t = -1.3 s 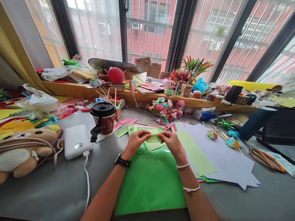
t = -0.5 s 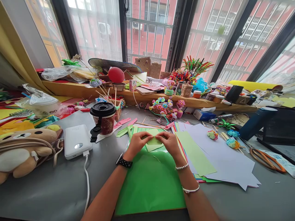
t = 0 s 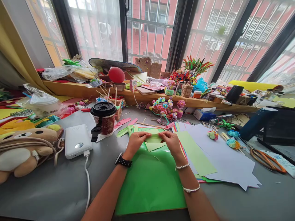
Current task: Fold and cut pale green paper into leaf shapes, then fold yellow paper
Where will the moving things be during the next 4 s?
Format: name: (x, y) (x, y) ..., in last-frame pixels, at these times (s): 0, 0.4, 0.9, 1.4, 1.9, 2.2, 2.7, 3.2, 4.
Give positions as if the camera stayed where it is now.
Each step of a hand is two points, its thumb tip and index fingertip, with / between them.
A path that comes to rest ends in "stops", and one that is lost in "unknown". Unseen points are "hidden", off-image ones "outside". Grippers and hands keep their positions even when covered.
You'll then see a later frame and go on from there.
pale green folded paper strip: (154, 139) (155, 137) (152, 134) (151, 131) (152, 133) (153, 135) (153, 134) (152, 135) (154, 137)

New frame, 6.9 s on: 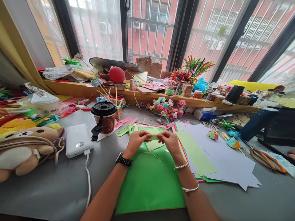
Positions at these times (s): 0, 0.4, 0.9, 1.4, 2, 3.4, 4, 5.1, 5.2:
left hand: (153, 136)/(152, 137) (152, 136)/(152, 136) (153, 137)/(153, 137) (152, 137)/(153, 136) (152, 137)/(152, 134) (150, 132)/(148, 132) (152, 134)/(150, 134) (152, 138)/(152, 140) (152, 137)/(152, 140)

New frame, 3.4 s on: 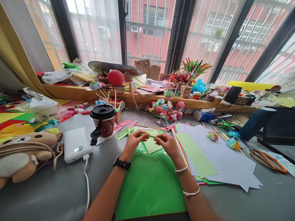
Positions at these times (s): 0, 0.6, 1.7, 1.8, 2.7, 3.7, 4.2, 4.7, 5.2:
pale green folded paper strip: (152, 137) (153, 137) (154, 139) (154, 139) (133, 126) hidden hidden hidden hidden
pale green paper square: (153, 145) (153, 145) (153, 145) (153, 145) (153, 142) (156, 134) (156, 131) (150, 134) (147, 136)
left hand: (150, 134)/(148, 135) (151, 137)/(150, 137) (152, 140)/(151, 142) (152, 140)/(152, 142) (133, 130)/(133, 122) (150, 136)/(150, 136) (152, 137)/(152, 141) (148, 132)/(151, 132) (148, 133)/(148, 130)
right hand: (155, 139)/(155, 139) (156, 137)/(157, 138) (156, 138)/(157, 140) (157, 137)/(158, 140) (157, 142)/(161, 134) (160, 135)/(159, 132) (160, 134)/(159, 131) (161, 139)/(153, 129) (160, 143)/(148, 135)

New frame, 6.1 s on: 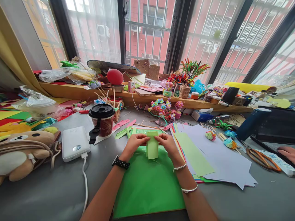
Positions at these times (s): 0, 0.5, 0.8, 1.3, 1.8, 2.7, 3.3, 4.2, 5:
pale green paper square: (153, 145) (155, 147) (155, 147) (153, 142) (152, 140) (152, 139) (153, 146) (151, 150) (150, 147)
right hand: (155, 137)/(155, 139) (156, 135)/(156, 138) (156, 135)/(157, 139) (154, 137)/(153, 139) (153, 140)/(152, 142) (153, 140)/(156, 143) (154, 141)/(154, 143) (154, 144)/(153, 146) (154, 140)/(153, 142)

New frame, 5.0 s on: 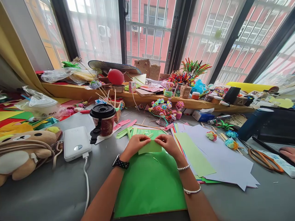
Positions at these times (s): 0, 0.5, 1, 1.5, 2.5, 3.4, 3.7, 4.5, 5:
pale green paper square: (150, 147) (153, 143) (155, 141) (151, 145) (155, 141) (147, 141) (145, 135) (143, 134) (142, 134)
left hand: (151, 140)/(151, 142) (149, 137)/(149, 140) (140, 130)/(141, 131) (150, 139)/(151, 141) (143, 132)/(144, 131) (147, 138)/(147, 140) (146, 133)/(143, 134) (147, 132)/(145, 131) (147, 135)/(143, 129)
right hand: (155, 140)/(154, 142) (158, 138)/(157, 139) (160, 137)/(159, 138) (159, 137)/(159, 139) (162, 134)/(161, 136) (160, 133)/(157, 137) (168, 137)/(166, 135) (170, 138)/(169, 137) (170, 138)/(170, 138)

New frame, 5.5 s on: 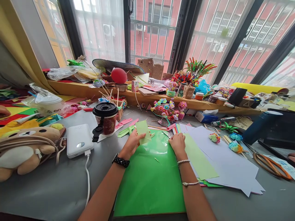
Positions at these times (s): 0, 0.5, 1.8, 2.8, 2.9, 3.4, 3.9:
pale green paper square: (143, 132) (143, 128) (142, 123) stops
small metal scissors: (168, 136) (169, 131) (155, 142) (152, 145) stops
right hand: (172, 139)/(172, 139) (167, 133)/(167, 133) (154, 140)/(150, 150) (151, 147)/(149, 156) stops

